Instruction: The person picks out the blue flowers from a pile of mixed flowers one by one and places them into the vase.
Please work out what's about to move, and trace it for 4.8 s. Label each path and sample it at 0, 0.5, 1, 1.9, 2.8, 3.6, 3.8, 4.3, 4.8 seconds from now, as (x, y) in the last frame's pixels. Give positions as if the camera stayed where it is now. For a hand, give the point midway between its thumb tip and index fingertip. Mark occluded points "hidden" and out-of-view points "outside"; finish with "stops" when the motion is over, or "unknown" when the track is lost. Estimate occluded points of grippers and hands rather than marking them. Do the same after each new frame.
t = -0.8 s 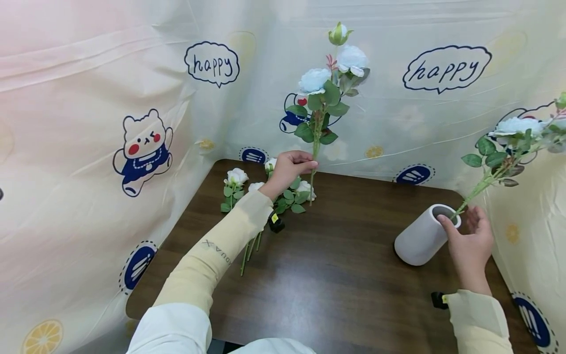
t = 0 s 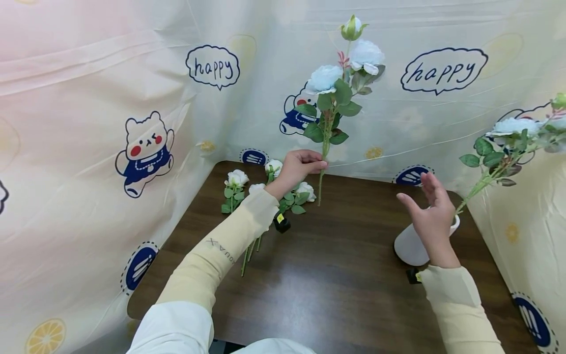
light blue flower stem: (330, 112) (339, 111) (345, 113) (360, 121) (365, 128) (422, 120) (434, 120) (489, 120) (513, 121)
left hand: (318, 161) (326, 162) (332, 165) (339, 172) (345, 177) (356, 192) (365, 202) (388, 215) (408, 221)
right hand: (405, 183) (363, 181) (334, 181) (331, 188) (338, 193) (377, 186) (390, 185) (424, 182) (445, 183)

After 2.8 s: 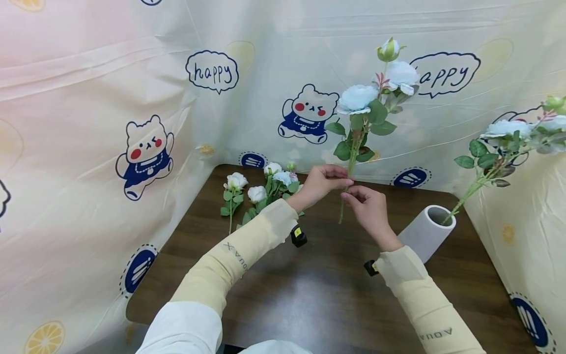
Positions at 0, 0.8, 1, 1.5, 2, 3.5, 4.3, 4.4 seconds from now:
light blue flower stem: (362, 130) (417, 123) (429, 122) (482, 121) (504, 122) (499, 135) (474, 138) (472, 141)
left hand: (342, 178) (353, 194) (362, 203) (385, 216) (405, 222) (421, 221) stops
right hand: (336, 194) (374, 187) (387, 186) (420, 183) (440, 183) (444, 196) (439, 203) (438, 204)

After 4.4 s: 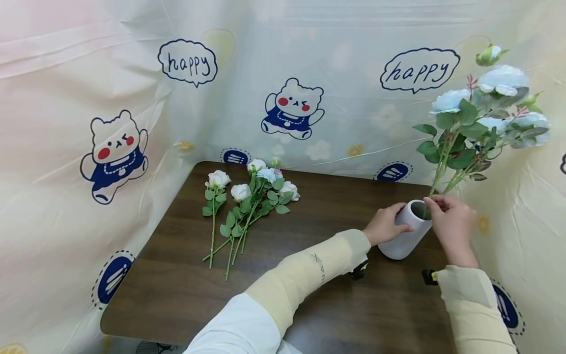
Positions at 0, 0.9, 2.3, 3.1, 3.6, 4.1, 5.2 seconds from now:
light blue flower stem: (454, 137) (470, 146) (462, 156) stops
right hand: (422, 200) (429, 205) (428, 210) (426, 209) (427, 209) (425, 208) (416, 212)

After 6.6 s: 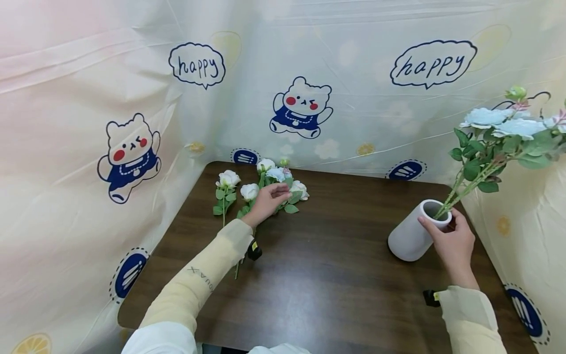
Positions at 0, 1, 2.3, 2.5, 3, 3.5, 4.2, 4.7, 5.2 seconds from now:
light blue flower stem: (270, 188) (270, 188) (270, 188) (270, 188) (270, 188) (264, 197) (262, 196) (264, 190) (267, 182)
left hand: (282, 190) (248, 205) (247, 222) (248, 223) (250, 224) (247, 225) (247, 221) (249, 216) (252, 211)

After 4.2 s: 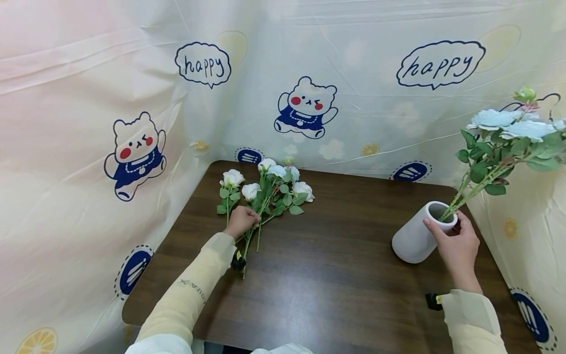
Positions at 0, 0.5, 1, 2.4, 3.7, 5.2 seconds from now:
light blue flower stem: (267, 196) (270, 190) (274, 182) (284, 153) (303, 127) (327, 123)
left hand: (251, 220) (253, 216) (256, 211) (268, 190) (290, 171) (310, 169)
right hand: (435, 215) (435, 215) (435, 215) (435, 215) (437, 213) (362, 182)

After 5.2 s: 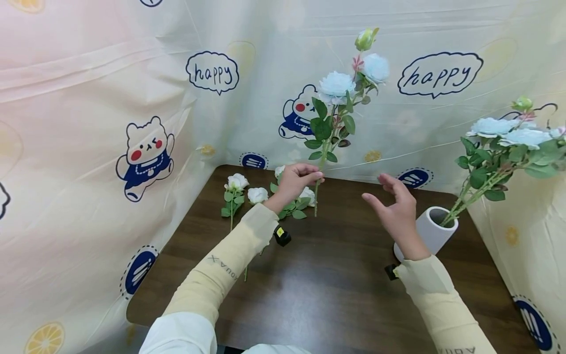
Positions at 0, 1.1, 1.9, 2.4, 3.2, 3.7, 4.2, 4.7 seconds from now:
light blue flower stem: (331, 129) (352, 134) (353, 138) (358, 139) (404, 136) (444, 136) (486, 135) (513, 133)
left hand: (314, 172) (329, 180) (328, 185) (330, 191) (343, 196) (366, 214) (391, 225) (416, 228)
right hand: (364, 185) (328, 171) (328, 175) (332, 175) (369, 173) (404, 172) (434, 170) (457, 169)

